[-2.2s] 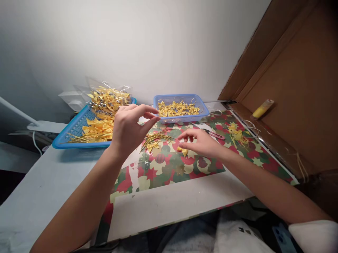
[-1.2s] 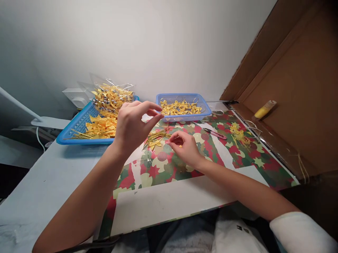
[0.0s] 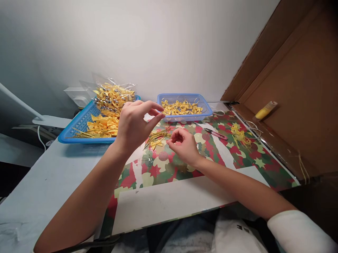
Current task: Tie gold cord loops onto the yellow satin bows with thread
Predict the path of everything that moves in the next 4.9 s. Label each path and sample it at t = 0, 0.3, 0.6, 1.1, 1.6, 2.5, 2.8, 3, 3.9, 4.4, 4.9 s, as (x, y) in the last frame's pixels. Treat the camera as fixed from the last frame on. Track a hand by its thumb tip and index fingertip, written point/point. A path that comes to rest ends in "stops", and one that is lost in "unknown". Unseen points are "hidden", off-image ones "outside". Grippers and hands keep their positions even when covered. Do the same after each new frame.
thin yellow thread with needle: (166, 129) (168, 133) (170, 130) (164, 118) (170, 121) (182, 121) (185, 135) (188, 135) hidden hidden (184, 121)
left hand: (164, 114)/(163, 115) (162, 113)/(161, 113) (162, 113)/(161, 113) (163, 114)/(161, 114) (161, 113)/(160, 112) (160, 117)/(161, 113) (163, 115)/(164, 111) (166, 117)/(167, 113) (180, 129)/(188, 132) (168, 119)/(172, 111) (170, 122)/(174, 115)
right hand: (169, 142)/(172, 141) (174, 150)/(175, 147) (182, 155)/(180, 150) (163, 121)/(163, 121) (176, 127)/(179, 134) (204, 128)/(215, 135) (206, 156)/(217, 162) (207, 160)/(214, 166) (177, 137)/(177, 133) (188, 145)/(179, 134) (192, 122)/(199, 130)

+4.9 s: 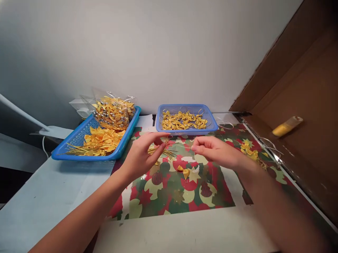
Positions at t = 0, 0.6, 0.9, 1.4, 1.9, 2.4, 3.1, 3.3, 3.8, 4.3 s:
thin yellow thread with needle: (181, 143) (182, 151) (185, 158) (193, 145) (176, 157) (177, 158) (175, 154) (174, 145) (167, 134) (172, 134)
left hand: (165, 143)/(170, 136) (175, 154)/(181, 148) (179, 176)/(191, 170) (182, 163)/(188, 153) (175, 154)/(179, 147) (173, 153)/(173, 152) (156, 136)/(151, 144) (147, 129)/(142, 136) (122, 112)/(115, 118) (114, 111)/(108, 114)
right hand: (189, 147)/(198, 154) (188, 140)/(189, 150) (187, 148)/(196, 157) (199, 135)/(201, 143) (175, 166)/(181, 179) (177, 169)/(188, 179) (195, 167)/(207, 172) (203, 162)/(215, 164) (217, 145)/(230, 152) (228, 134)/(230, 142)

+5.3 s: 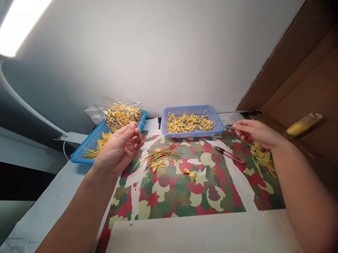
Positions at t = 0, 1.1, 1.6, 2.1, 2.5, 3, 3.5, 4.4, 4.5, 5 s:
thin yellow thread with needle: (185, 135) (180, 154) (185, 136) (207, 112) hidden hidden (232, 110) (209, 195) (209, 190) (228, 185)
left hand: (140, 126)/(133, 130) (184, 150)/(183, 151) (163, 137)/(163, 141) (207, 115)/(212, 118) (225, 76)/(238, 100) (211, 80)/(218, 117) (190, 165)/(180, 170) (148, 218)/(154, 210) (155, 222)/(162, 208) (141, 237)/(154, 218)
right hand: (230, 126)/(232, 130) (187, 158)/(181, 161) (206, 128)/(209, 129) (213, 96)/(212, 98) unknown

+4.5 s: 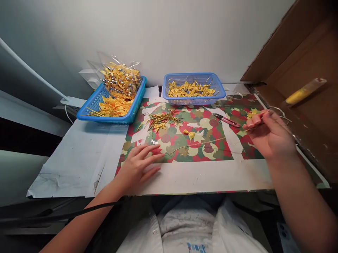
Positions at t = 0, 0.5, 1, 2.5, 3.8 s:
thin yellow thread with needle: (203, 143) (220, 142) (233, 145) (228, 145) (221, 145)
left hand: (157, 165)/(163, 157) (147, 176)/(156, 164) (173, 174)/(178, 163) (162, 187)/(174, 170) (172, 162)/(170, 165)
right hand: (259, 113)/(264, 116) (272, 118)/(275, 121) (275, 117)/(279, 122) (281, 111)/(284, 115) (273, 112)/(277, 114)

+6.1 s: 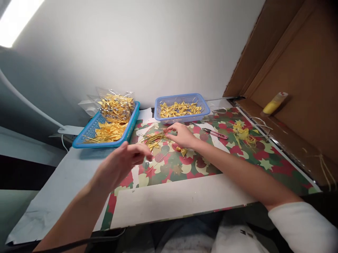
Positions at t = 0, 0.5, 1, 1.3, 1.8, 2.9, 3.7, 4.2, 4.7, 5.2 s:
thin yellow thread with needle: hidden (155, 172) (161, 160) (165, 155) (166, 155) (179, 150) (178, 165) (187, 150) (195, 145) (196, 146)
pink-handled thread snips: (215, 134) (215, 134) (215, 134) (215, 134) (215, 134) (215, 134) (215, 134) (215, 127) (207, 135) (209, 135)
left hand: (127, 144)/(146, 162) (165, 140)/(175, 162) (171, 132)/(172, 146) (172, 129)/(173, 142) (175, 133)/(174, 145) (180, 146)/(176, 152) (182, 153)/(179, 153) (189, 135)/(185, 139) (197, 131)/(193, 134) (198, 133)/(195, 135)
right hand: (166, 135)/(167, 132) (176, 152)/(170, 149) (181, 145)/(181, 149) (185, 142)/(182, 144) (183, 146)/(182, 144) (185, 143)/(187, 151) (210, 132)/(215, 128) (212, 127)/(215, 128) (206, 134)/(207, 140) (208, 132)/(208, 140)

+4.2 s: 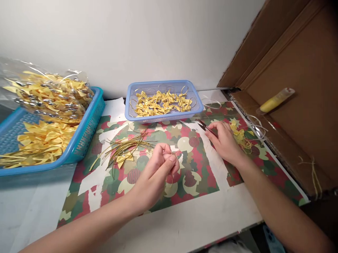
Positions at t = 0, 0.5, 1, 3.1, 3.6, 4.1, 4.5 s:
thin yellow thread with needle: (172, 179) (185, 168) (186, 169) hidden hidden hidden (146, 158)
pink-handled thread snips: (210, 131) (201, 150) (203, 149) (207, 148) stops
left hand: (176, 153)/(171, 158) (188, 145)/(182, 148) (189, 147)/(185, 150) unknown
right hand: (206, 131)/(209, 131) (200, 148)/(200, 154) (202, 145)/(202, 152) (102, 210)/(89, 203) (104, 213)/(111, 226) (115, 185)/(95, 155) (155, 170)/(147, 158)

